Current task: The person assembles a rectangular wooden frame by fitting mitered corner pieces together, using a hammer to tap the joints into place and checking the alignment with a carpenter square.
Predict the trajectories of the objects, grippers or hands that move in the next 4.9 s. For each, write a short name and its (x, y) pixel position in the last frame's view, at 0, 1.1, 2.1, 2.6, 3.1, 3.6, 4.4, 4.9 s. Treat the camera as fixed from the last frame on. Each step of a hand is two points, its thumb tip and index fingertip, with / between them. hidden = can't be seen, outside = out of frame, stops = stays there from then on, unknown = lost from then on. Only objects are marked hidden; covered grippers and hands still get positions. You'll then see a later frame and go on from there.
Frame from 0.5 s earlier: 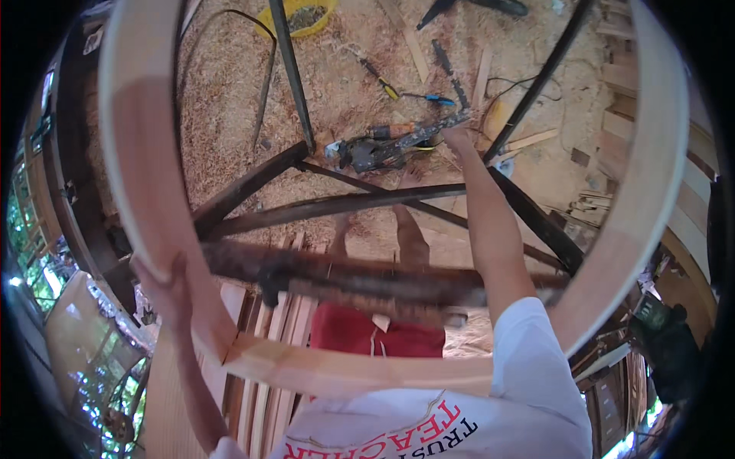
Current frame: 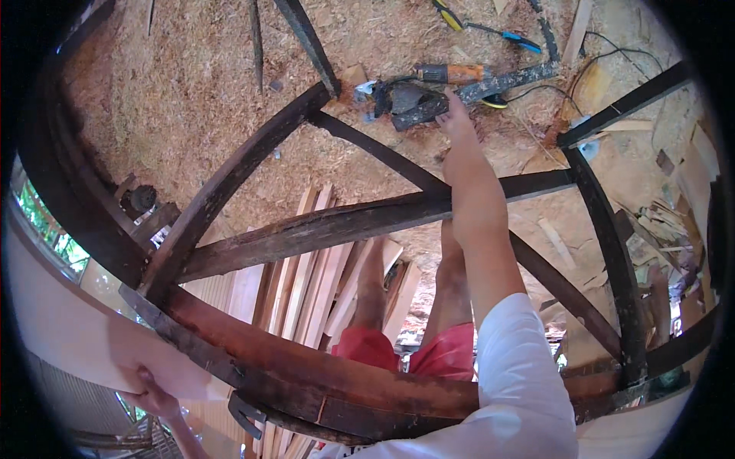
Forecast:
black metal carpenter square: (496, 85) hidden (348, 402) (344, 397) (352, 398) (336, 395) (363, 422) (344, 406)
left hand: (137, 370)/(108, 362) outside (318, 403)/(316, 391) (318, 393)/(318, 378) (334, 405)/(331, 381) (331, 417)/(310, 399) (365, 422)/(364, 399) (327, 398)/(318, 368)
right hand: (443, 90)/(442, 96) outside (438, 415)/(458, 420) (430, 419)/(451, 415) (432, 415)/(453, 409) (428, 411)/(450, 401) (405, 454)/outside (545, 415)/(553, 398)

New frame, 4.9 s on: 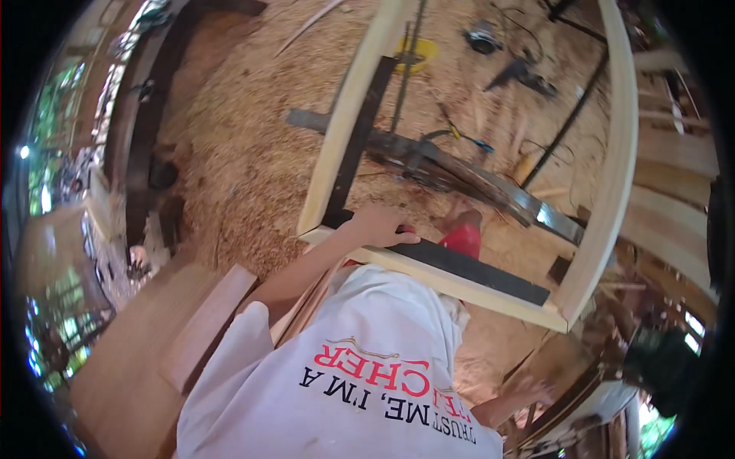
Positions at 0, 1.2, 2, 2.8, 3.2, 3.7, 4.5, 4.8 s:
black metal carpenter square: (427, 252) (407, 233) (396, 240) (393, 190) (411, 90) (412, 88) (401, 99) (410, 101)
left hand: (416, 239)/(405, 224) (362, 221)/(373, 211) (342, 175)/(362, 165) (361, 144)/(364, 133) (379, 128)/(378, 119) (375, 123)/(373, 109) (374, 143)/(364, 122) (362, 159)/(352, 135)
right hand: (568, 345)/(565, 341) (469, 257)/(477, 252) (449, 260)/(463, 246) (453, 262)/(460, 252) (478, 271)/(483, 266) (476, 271)/(479, 268) (479, 262)/(483, 256) (479, 261)/(481, 256)

